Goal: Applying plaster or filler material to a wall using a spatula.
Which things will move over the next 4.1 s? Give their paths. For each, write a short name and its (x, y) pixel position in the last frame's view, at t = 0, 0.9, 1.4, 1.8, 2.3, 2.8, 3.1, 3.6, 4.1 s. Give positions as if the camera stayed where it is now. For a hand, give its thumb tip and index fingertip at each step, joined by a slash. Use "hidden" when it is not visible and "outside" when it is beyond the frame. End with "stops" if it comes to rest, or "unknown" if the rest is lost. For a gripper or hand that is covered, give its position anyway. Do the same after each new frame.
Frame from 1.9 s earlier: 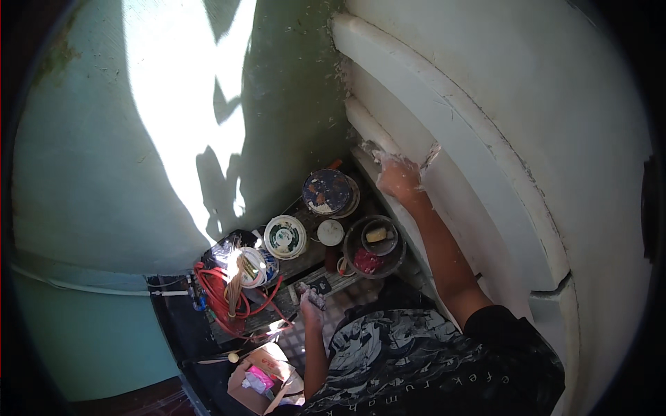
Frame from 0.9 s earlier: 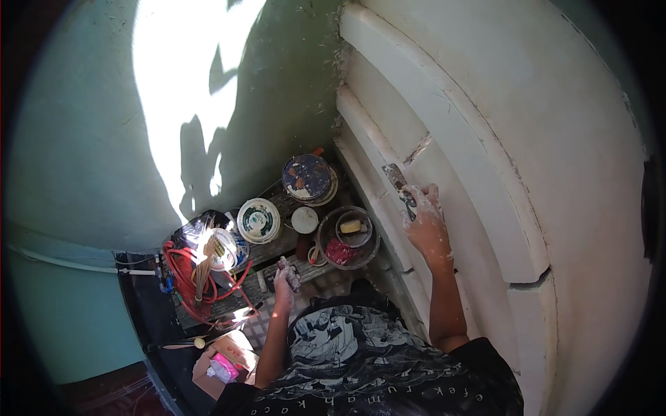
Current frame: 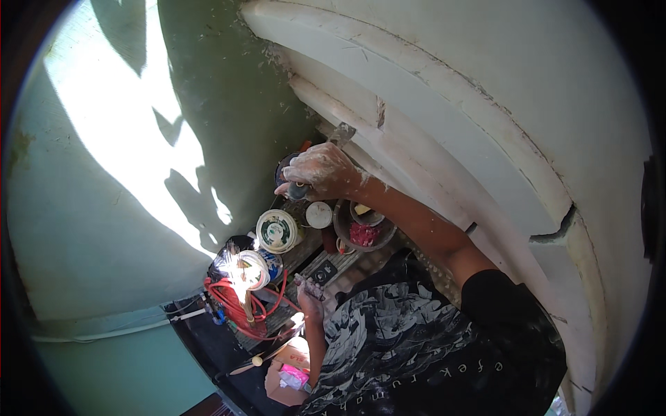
narrow putty knife with dark handle: (333, 144) (330, 132) (335, 128) (328, 127) (339, 123) (320, 138) (323, 145) (343, 140) (338, 128)
small crumpled plaster-stained pad: (313, 290) (317, 301) stops
left hand: (302, 281)/(304, 278) (305, 293)/(308, 291) (304, 297)/(307, 295) (306, 300)/(308, 297) (307, 297)/(308, 295) (306, 296)/(308, 293) stops
right hand: (286, 193)/(298, 180) (283, 164)/(280, 156) (284, 161)/(281, 152) (281, 153)/(277, 143) (287, 153)/(286, 147) (282, 160)/(277, 151) (288, 165)/(287, 158) (293, 171)/(296, 164) (288, 159)/(292, 154)

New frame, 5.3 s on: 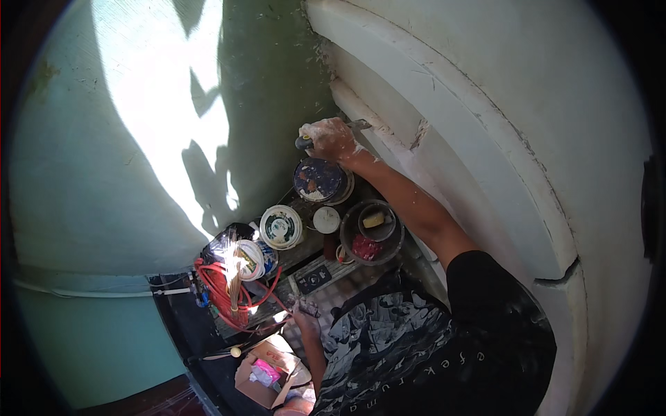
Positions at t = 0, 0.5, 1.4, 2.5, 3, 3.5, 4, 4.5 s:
narrow putty knife with dark handle: (352, 126) (356, 124) (353, 125) (355, 117) (348, 114) (350, 108) (348, 126) (422, 259)
small crumpled plaster-stained pad: (309, 308) (308, 307) (308, 307) (307, 308) (306, 314) (305, 313) (307, 320) (356, 246)
left hand: (295, 301)/(299, 300) (294, 301)/(298, 300) (294, 300)/(299, 300) (294, 302)/(296, 300) (295, 306)/(297, 303) (292, 306)/(295, 305) (295, 311)/(297, 308) (360, 247)/(363, 226)
right hand: (305, 144)/(305, 138) (312, 134)/(311, 129) (305, 142)/(304, 135) (306, 127)/(306, 120) (307, 122)/(307, 117) (302, 125)/(300, 119) (303, 142)/(305, 137) (405, 246)/(414, 254)

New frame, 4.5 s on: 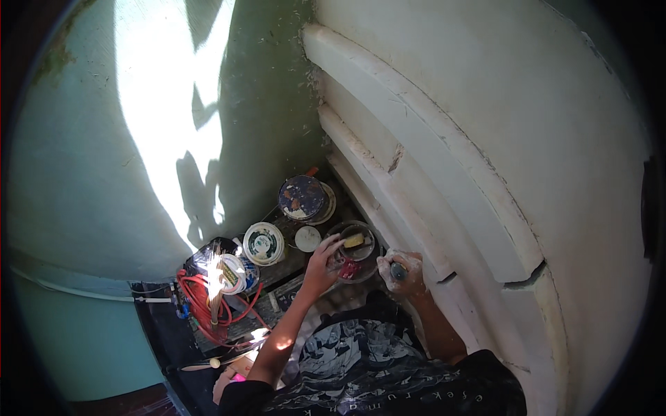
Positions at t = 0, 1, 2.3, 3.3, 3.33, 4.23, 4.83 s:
narrow putty knife with dark handle: (396, 270) (447, 292) (445, 285) (443, 283) (444, 282) (456, 299) (425, 241)
small crumpled plaster-stained pad: (335, 261) (366, 183) (361, 185) (397, 225) (399, 237) (334, 268) (314, 277)
left hand: (339, 262)/(342, 242) (359, 185)/(368, 167) (362, 193)/(364, 167) (380, 220)/(397, 206) (386, 234)/(405, 222) (342, 272)/(347, 255) (316, 282)/(322, 265)
right hand: (381, 259)/(389, 266) (436, 280)/(438, 288) (446, 294)/(448, 281) (437, 285)/(442, 276) (438, 285)/(443, 276) (440, 320)/(468, 311) (426, 260)/(429, 247)

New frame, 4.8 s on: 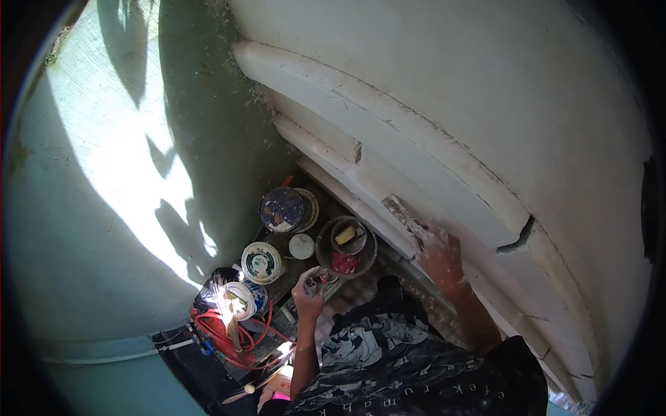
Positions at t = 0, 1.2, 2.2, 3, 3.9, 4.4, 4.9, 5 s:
narrow putty knife with dark handle: (409, 222) (351, 178) (335, 200) (399, 235) (407, 240) (426, 265) (424, 265) (422, 269)
small crumpled plaster-stained pad: (313, 284) (297, 309) (296, 293) (324, 172) (361, 204) (387, 263) (289, 129) (292, 126)
left hand: (317, 288)/(317, 270) (305, 313)/(298, 297) (304, 292)/(296, 271) (315, 178)/(315, 150) (354, 204)/(365, 187) (378, 260)/(394, 250) (294, 136)/(281, 121) (297, 134)/(284, 119)
right hand: (415, 240)/(413, 226) (355, 195)/(356, 185) (343, 210)/(343, 198) (407, 248)/(406, 228) (415, 252)/(414, 232) (433, 282)/(433, 260) stops

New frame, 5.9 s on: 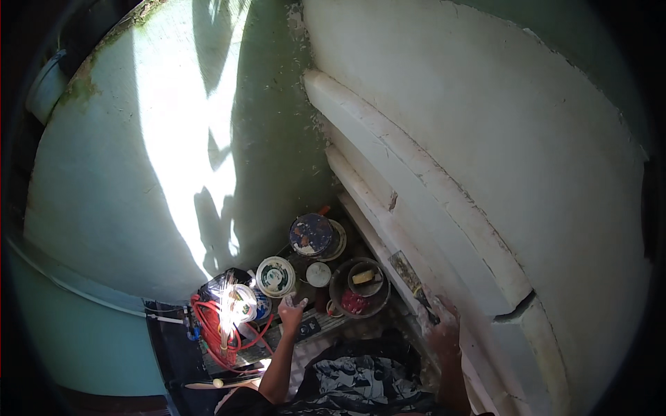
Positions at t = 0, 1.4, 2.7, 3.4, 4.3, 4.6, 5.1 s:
narrow putty knife with dark handle: (417, 291) (368, 204) (368, 218) (347, 195) (332, 190) (341, 184) (346, 191)
small crumpled plaster-stained pad: (293, 303) (296, 336) (287, 340) (276, 339) (277, 333) (278, 335) (276, 343)
left hand: (305, 301)/(296, 295) (302, 336)/(296, 328) (288, 339)/(283, 331) (279, 336)/(274, 329) (278, 330)/(273, 325) (279, 331)/(274, 325) (279, 337)/(273, 333)
right hand: (422, 308)/(425, 289) (368, 214)/(373, 206) (371, 228)/(377, 217) (329, 205)/(331, 195) (316, 200)/(315, 185) (320, 193)/(320, 175) (329, 200)/(327, 183)

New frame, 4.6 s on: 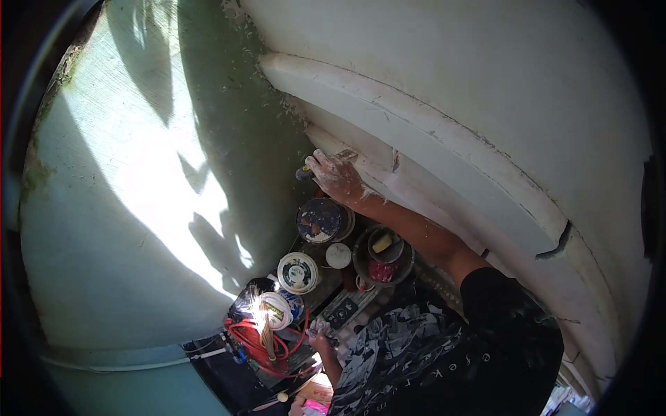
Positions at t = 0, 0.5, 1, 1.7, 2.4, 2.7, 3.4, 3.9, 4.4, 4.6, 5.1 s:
narrow putty knife with dark handle: (333, 161) (341, 166) (324, 187) (446, 263) (499, 272) (493, 269) (497, 274) (493, 267) (482, 255) (488, 266) (466, 241)
small crumpled plaster-stained pad: (321, 329) (321, 337) (324, 327) (353, 282) (412, 290) (387, 289) (354, 289) (322, 280) (309, 266) (318, 271) (336, 283)
left hand: (320, 326)/(313, 321) (322, 330)/(315, 328) (326, 325)/(320, 322) (363, 279)/(360, 269) (421, 287)/(425, 277) (396, 289)/(398, 277) (364, 289)/(363, 278) (336, 278)/(332, 265) (325, 259)/(318, 247) (336, 267)/(333, 255) (349, 282)/(346, 270)
right hand: (315, 177)/(309, 160) (326, 182)/(319, 165) (325, 201)/(319, 179) (437, 279)/(451, 266) (516, 276)/(517, 283) (507, 281)/(518, 278) (500, 295)/(505, 265) (497, 287)/(499, 270) (491, 279)/(492, 260) (493, 283)/(491, 262) (483, 268)/(474, 248)

